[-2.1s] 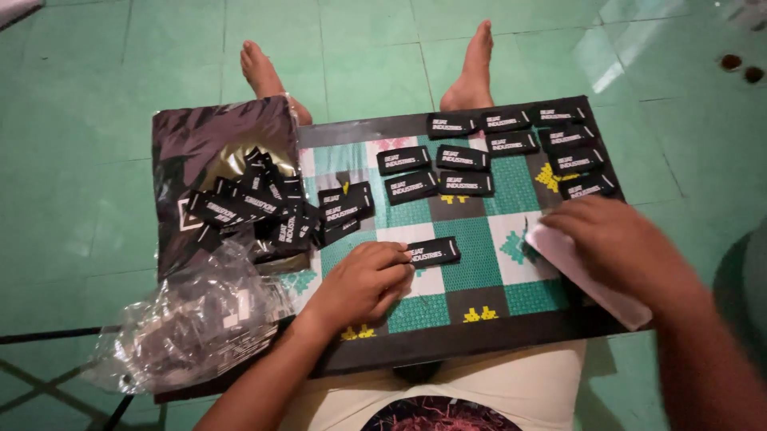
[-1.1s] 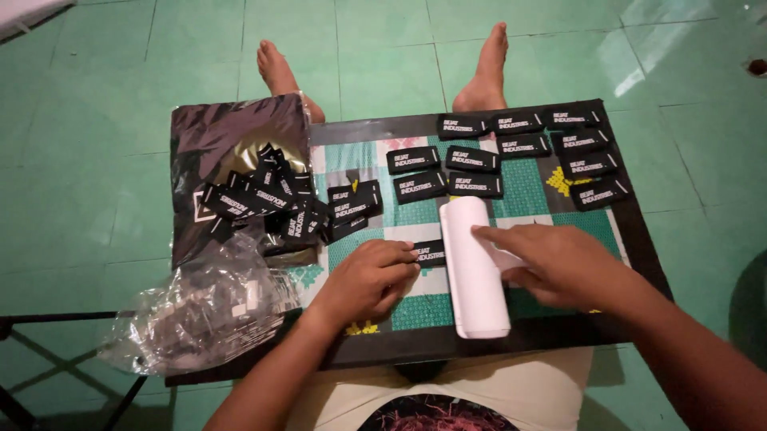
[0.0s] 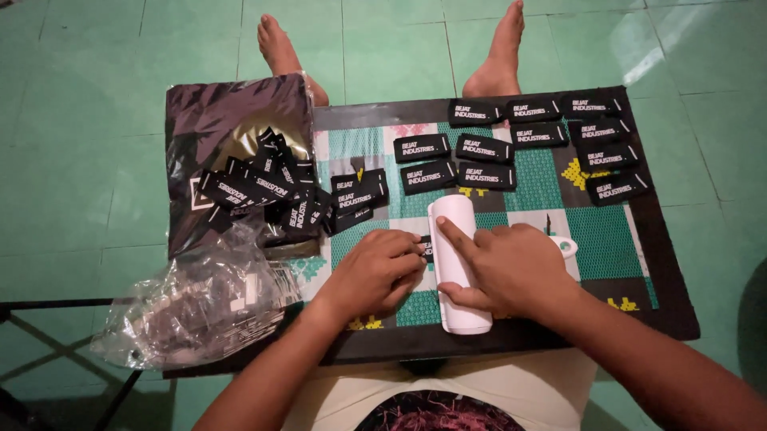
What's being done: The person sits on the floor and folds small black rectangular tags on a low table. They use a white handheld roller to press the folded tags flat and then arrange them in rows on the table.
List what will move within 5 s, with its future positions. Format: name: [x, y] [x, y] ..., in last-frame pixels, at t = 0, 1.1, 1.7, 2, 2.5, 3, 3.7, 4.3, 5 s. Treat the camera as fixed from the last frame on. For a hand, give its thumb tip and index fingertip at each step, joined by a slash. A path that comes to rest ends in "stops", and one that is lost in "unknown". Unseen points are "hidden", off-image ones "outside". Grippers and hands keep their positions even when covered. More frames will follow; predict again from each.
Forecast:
white handheld lint roller: [460, 265] [483, 265] [522, 265] [512, 262] [453, 266] [465, 265] [485, 265] [531, 262] [455, 267]
left hand: [419, 273]/[415, 273] [418, 274]/[415, 276] [419, 275]/[415, 275] [417, 279]/[415, 276] [417, 274]/[412, 273] [420, 282]/[416, 276] [421, 288]/[417, 275] stops
right hand: [445, 288]/[440, 221] [472, 287]/[466, 222] [512, 286]/[509, 222] [502, 284]/[500, 212] [441, 290]/[433, 220] [452, 288]/[446, 221] [473, 288]/[468, 221] [523, 283]/[523, 215] [444, 290]/[435, 222]

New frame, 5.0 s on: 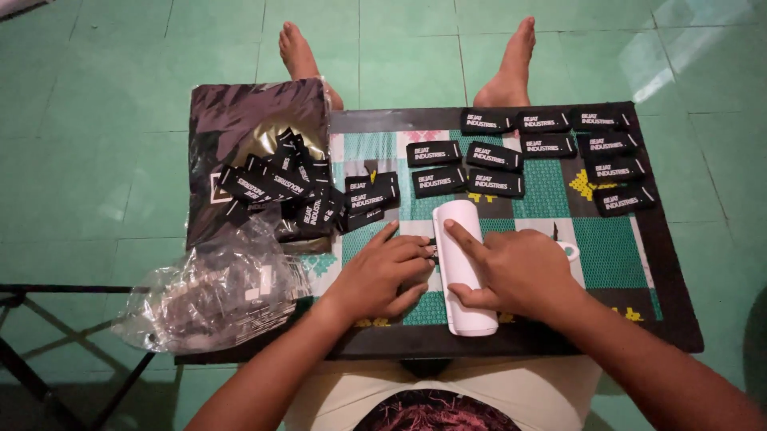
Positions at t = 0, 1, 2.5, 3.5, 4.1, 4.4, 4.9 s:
white handheld lint roller: [465, 267] [492, 269] [468, 271] [481, 271] [489, 272] stops
right hand: [454, 289]/[446, 224] [480, 289]/[476, 225] [456, 291]/[451, 226] [468, 292]/[462, 228] [474, 293]/[471, 229] [476, 293]/[474, 231] [481, 292]/[478, 230]

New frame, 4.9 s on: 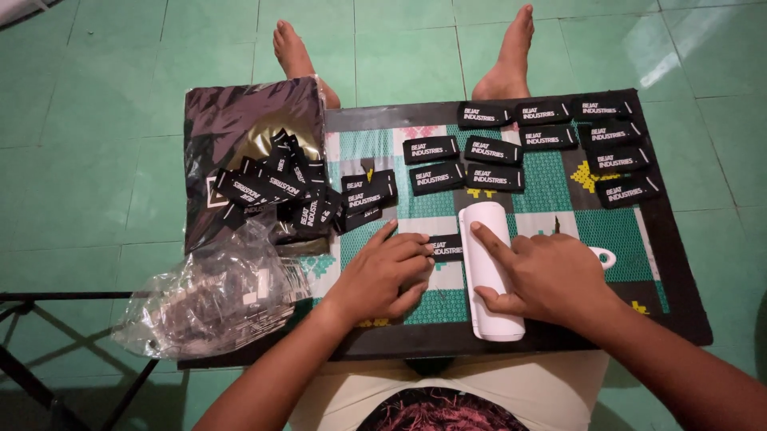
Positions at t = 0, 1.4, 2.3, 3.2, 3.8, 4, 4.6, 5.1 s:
white handheld lint roller: [493, 272] [525, 271] [469, 268] [486, 270] [493, 272] [494, 271] stops
right hand: [480, 290]/[477, 227] [515, 294]/[514, 225] [453, 290]/[447, 225] [471, 290]/[466, 226] [481, 291]/[477, 227] [482, 291]/[477, 228] [484, 290]/[479, 228] [487, 292]/[483, 228]

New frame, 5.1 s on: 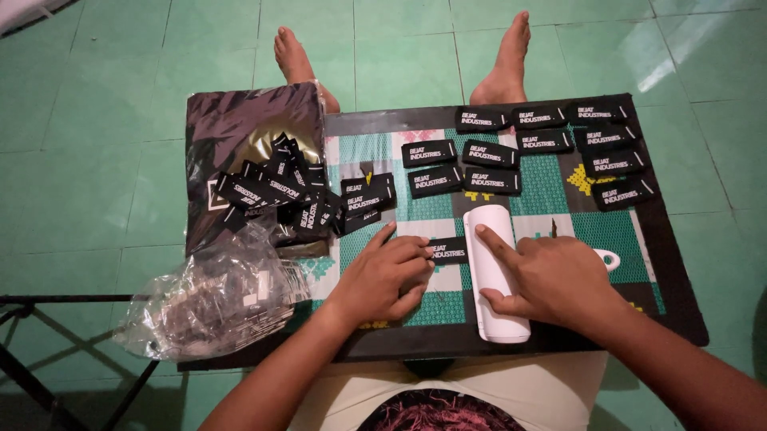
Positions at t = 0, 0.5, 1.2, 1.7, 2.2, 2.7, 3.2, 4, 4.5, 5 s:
white handheld lint roller: [497, 273] [536, 274] [461, 270] [475, 268] [489, 271] [526, 270] [477, 267] [489, 268] [528, 269] [472, 273]
right hand: [485, 293]/[481, 230] [524, 293]/[525, 229] [448, 292]/[441, 226] [463, 290]/[457, 226] [478, 291]/[474, 228] [512, 291]/[512, 225] [465, 285]/[461, 221] [477, 288]/[473, 225] [513, 290]/[514, 226] [459, 295]/[456, 227]

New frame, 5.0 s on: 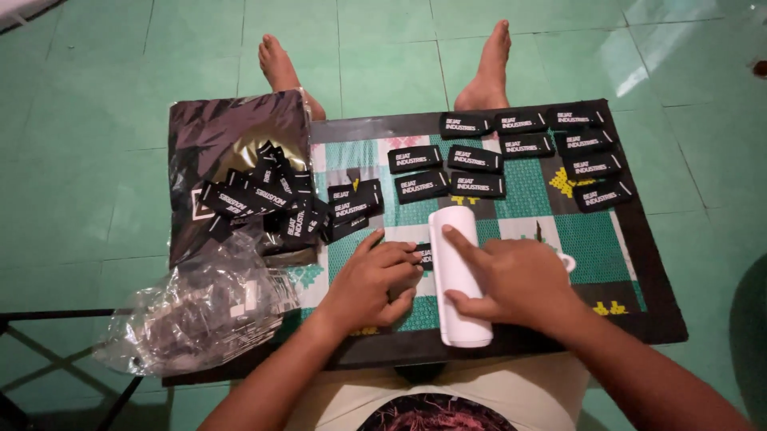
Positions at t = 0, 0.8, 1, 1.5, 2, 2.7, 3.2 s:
white handheld lint roller: [461, 277] [475, 278] [480, 278] [509, 275] [457, 272] [500, 265] [476, 270]
right hand: [450, 298]/[445, 231] [465, 295]/[457, 234] [469, 297]/[460, 235] [499, 297]/[496, 233] [449, 297]/[440, 231] [489, 287]/[481, 226] [468, 291]/[464, 227]

